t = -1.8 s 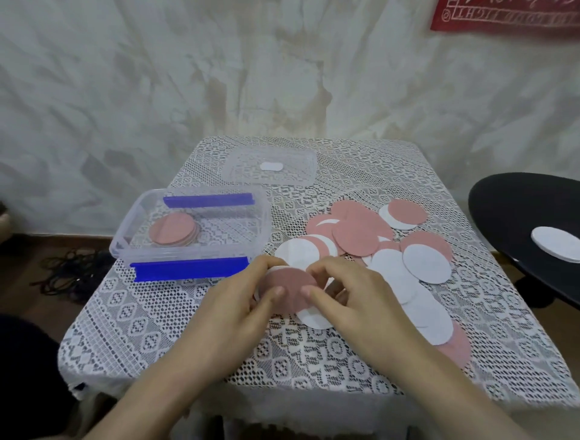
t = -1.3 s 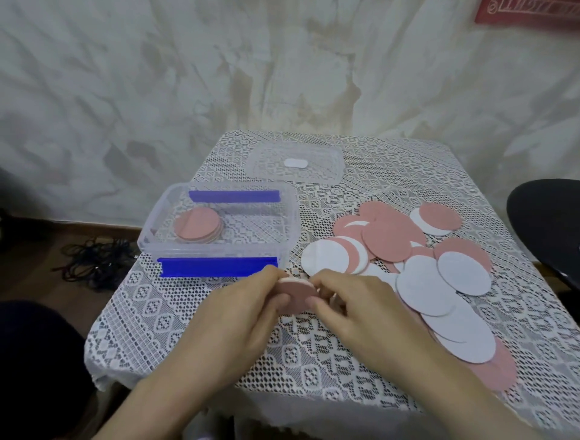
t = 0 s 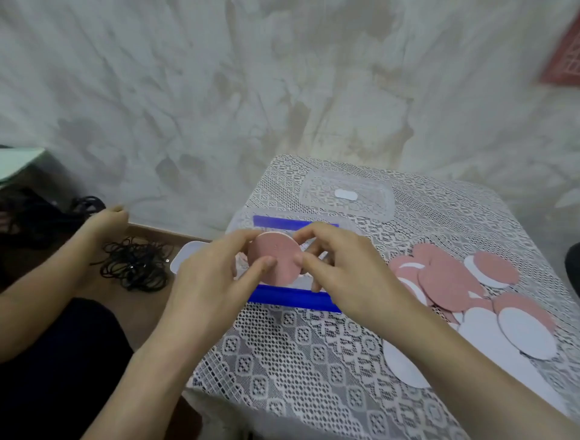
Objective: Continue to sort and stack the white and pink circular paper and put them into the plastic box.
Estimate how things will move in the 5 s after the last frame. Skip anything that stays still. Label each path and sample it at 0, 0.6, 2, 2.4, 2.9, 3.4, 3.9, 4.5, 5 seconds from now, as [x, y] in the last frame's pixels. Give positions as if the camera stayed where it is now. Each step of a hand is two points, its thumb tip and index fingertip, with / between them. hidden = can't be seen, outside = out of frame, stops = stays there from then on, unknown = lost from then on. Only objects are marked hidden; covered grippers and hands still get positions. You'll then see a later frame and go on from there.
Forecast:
small stack of paper circles with pink top: [275, 259] [257, 249] stops
white paper circle: [489, 340] [489, 340] [489, 340] [489, 340] [489, 340] [489, 340] [461, 334] [441, 321] [436, 319]
pink paper circle: [449, 287] [449, 287] [449, 287] [449, 287] [449, 287] [449, 287] [449, 287] [454, 285] [486, 293]
left hand: [270, 258]/[266, 237] [245, 245]/[234, 212] [259, 237]/[253, 217] [362, 254]/[346, 240] [468, 329]/[447, 308] [462, 333]/[448, 309] [454, 325]/[442, 332] [428, 302]/[429, 317] [419, 304]/[432, 313]
right hand: [297, 254]/[290, 247] [271, 240]/[269, 235] [284, 242]/[291, 231] [404, 252]/[408, 243] [486, 325]/[484, 306] [487, 352]/[488, 317] [463, 325]/[470, 338] [449, 290]/[474, 281] [499, 290]/[501, 304]

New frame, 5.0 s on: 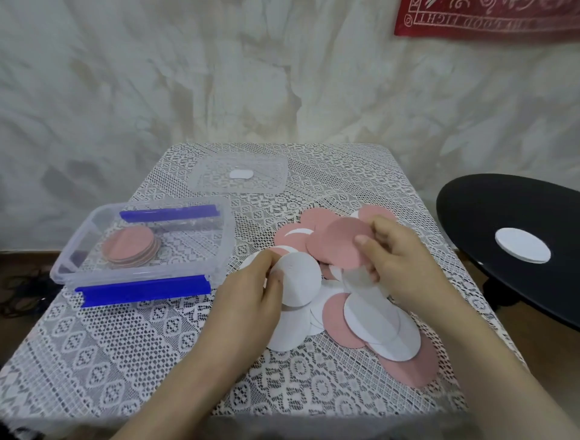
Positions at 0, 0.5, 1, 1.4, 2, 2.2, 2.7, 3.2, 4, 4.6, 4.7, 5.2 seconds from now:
white paper circle: [296, 279] [280, 279] hidden hidden hidden hidden hidden hidden hidden hidden hidden hidden
pink paper circle: [347, 242] [306, 281] [291, 269] [279, 281] hidden hidden hidden hidden hidden hidden hidden hidden
pink paper circle: hidden [328, 236] [327, 244] [326, 254] [226, 315] [209, 313] [207, 316] [150, 280] [119, 246] [117, 245] [120, 238] [122, 240]
left hand: [279, 267]/[291, 273] [303, 271]/[306, 270] [284, 264]/[290, 262] [271, 273]/[284, 271] [229, 313]/[236, 299] [216, 315]/[219, 296] [211, 321]/[209, 315] [155, 286]/[156, 273] [79, 245]/[71, 211] [68, 248]/[69, 213] [72, 249]/[71, 213] [76, 254]/[74, 218]
right hand: [358, 237]/[361, 250] [321, 278]/[311, 260] [322, 246]/[338, 234] [335, 250]/[340, 264] [249, 309]/[252, 308] [234, 310]/[238, 310] [227, 322]/[241, 330] [189, 281]/[178, 276] [137, 235]/[134, 230] [118, 269]/[132, 239] [119, 262]/[133, 232] [126, 262]/[132, 233]

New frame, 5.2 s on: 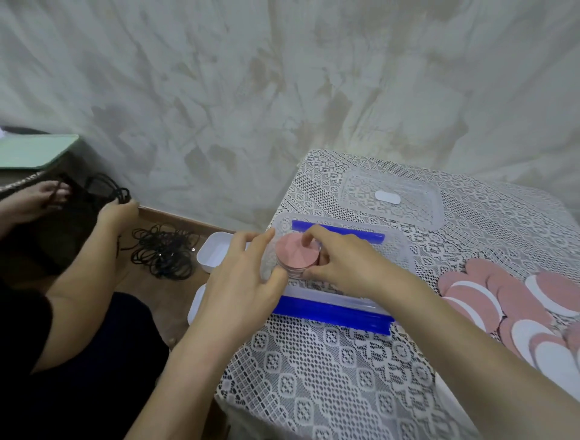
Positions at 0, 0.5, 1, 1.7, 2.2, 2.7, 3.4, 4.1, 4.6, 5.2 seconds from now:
white paper circle: outside outside outside outside outside [559, 375] [539, 377] [494, 362] [485, 357] [501, 371]
pink paper circle: [548, 416] [548, 416] [548, 416] [548, 416] [548, 416] [548, 416] [548, 416] [524, 378] [533, 342] [531, 384]
left hand: [277, 262]/[272, 224] [304, 252]/[294, 227] [470, 298]/[433, 276] [492, 340]/[478, 312] [505, 364]/[490, 333] [503, 357]/[483, 332] [517, 364]/[506, 365] [473, 338]/[484, 345] [460, 341]/[482, 338] [509, 371]/[528, 358]
right hand: [299, 273]/[303, 244] [335, 263]/[341, 251] [527, 302]/[519, 282] [567, 369]/[550, 334] [572, 427]/[557, 368] [532, 362]/[549, 360] [534, 362]/[539, 371] [504, 375]/[527, 355] [538, 321]/[550, 331] [526, 360]/[543, 356]

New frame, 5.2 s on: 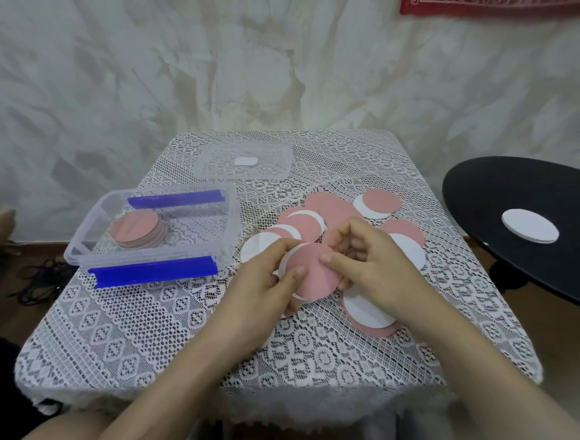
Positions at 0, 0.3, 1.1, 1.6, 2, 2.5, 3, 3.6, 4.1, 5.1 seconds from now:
pink paper circle: [314, 271] [309, 267] [305, 264] [293, 279] hidden hidden hidden hidden hidden hidden
white paper circle: [367, 308] [367, 308] [374, 270] [321, 272] [253, 290] [188, 301] [191, 299] [126, 245] [107, 214] [121, 218]
left hand: [303, 268]/[313, 252] [296, 262]/[313, 247] [289, 259]/[309, 244] [296, 263]/[316, 250] [257, 280]/[262, 267] [199, 296]/[206, 287] [199, 298]/[201, 293] [128, 246]/[130, 222] [100, 226]/[89, 199] [93, 231]/[85, 197]
right hand: [323, 257]/[330, 248] [347, 273]/[352, 267] [364, 267]/[369, 259] [324, 258]/[318, 256] [270, 276]/[279, 282] [214, 298]/[217, 295] [213, 297]/[214, 295] [170, 243]/[161, 234] [137, 210]/[137, 207] [137, 240]/[140, 216]

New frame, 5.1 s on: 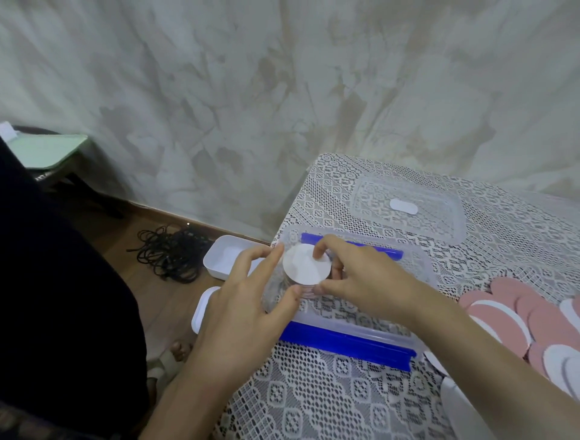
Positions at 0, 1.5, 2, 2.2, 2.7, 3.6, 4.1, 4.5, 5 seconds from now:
white paper circle: [466, 350] [466, 350] [466, 350] [466, 350] [466, 350] [509, 357] [539, 422] [525, 415] [511, 401]
pink paper circle: [501, 344] [501, 344] [501, 344] [501, 344] [501, 344] [501, 344] [501, 344] [499, 345] [566, 346]
left hand: [300, 285]/[285, 236] [546, 347]/[500, 313] [525, 382]/[490, 342] [523, 405]/[495, 355] [537, 400]/[525, 343] [524, 417]/[513, 352] [533, 410]/[540, 403] [511, 393]/[511, 414] [488, 376]/[505, 390]
right hand: [310, 287]/[314, 259] outside [553, 384]/[539, 357] [535, 368]/[525, 352] [532, 347]/[516, 322] [520, 357]/[539, 364] [544, 398]/[550, 412] [503, 362]/[505, 320] [575, 342]/outside

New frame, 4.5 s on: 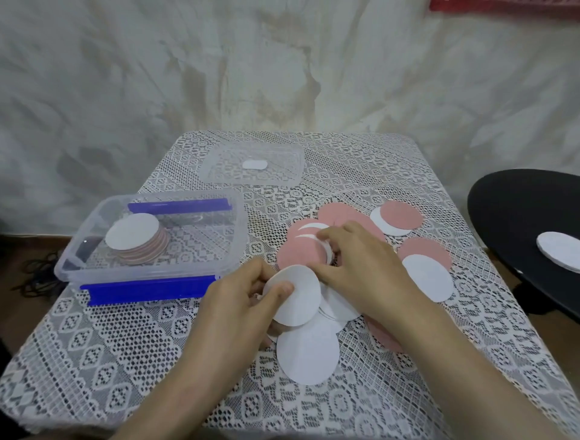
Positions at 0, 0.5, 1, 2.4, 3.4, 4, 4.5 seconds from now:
pink paper circle: [302, 253] [332, 237] [286, 296] [275, 301] hidden hidden hidden
white paper circle: [324, 247] [324, 247] [324, 247] [318, 264] [223, 322] [212, 326] [157, 281]
left hand: [287, 283]/[281, 298] [269, 275]/[281, 282] [291, 285]/[298, 274] [261, 285]/[285, 279] [231, 323]/[239, 297] [219, 325]/[206, 332] [171, 282]/[170, 274]
right hand: [303, 265]/[314, 234] [346, 232]/[348, 241] [308, 283]/[309, 275] [330, 260]/[319, 271] [248, 317]/[249, 313] [232, 333]/[236, 346] [189, 282]/[186, 285]

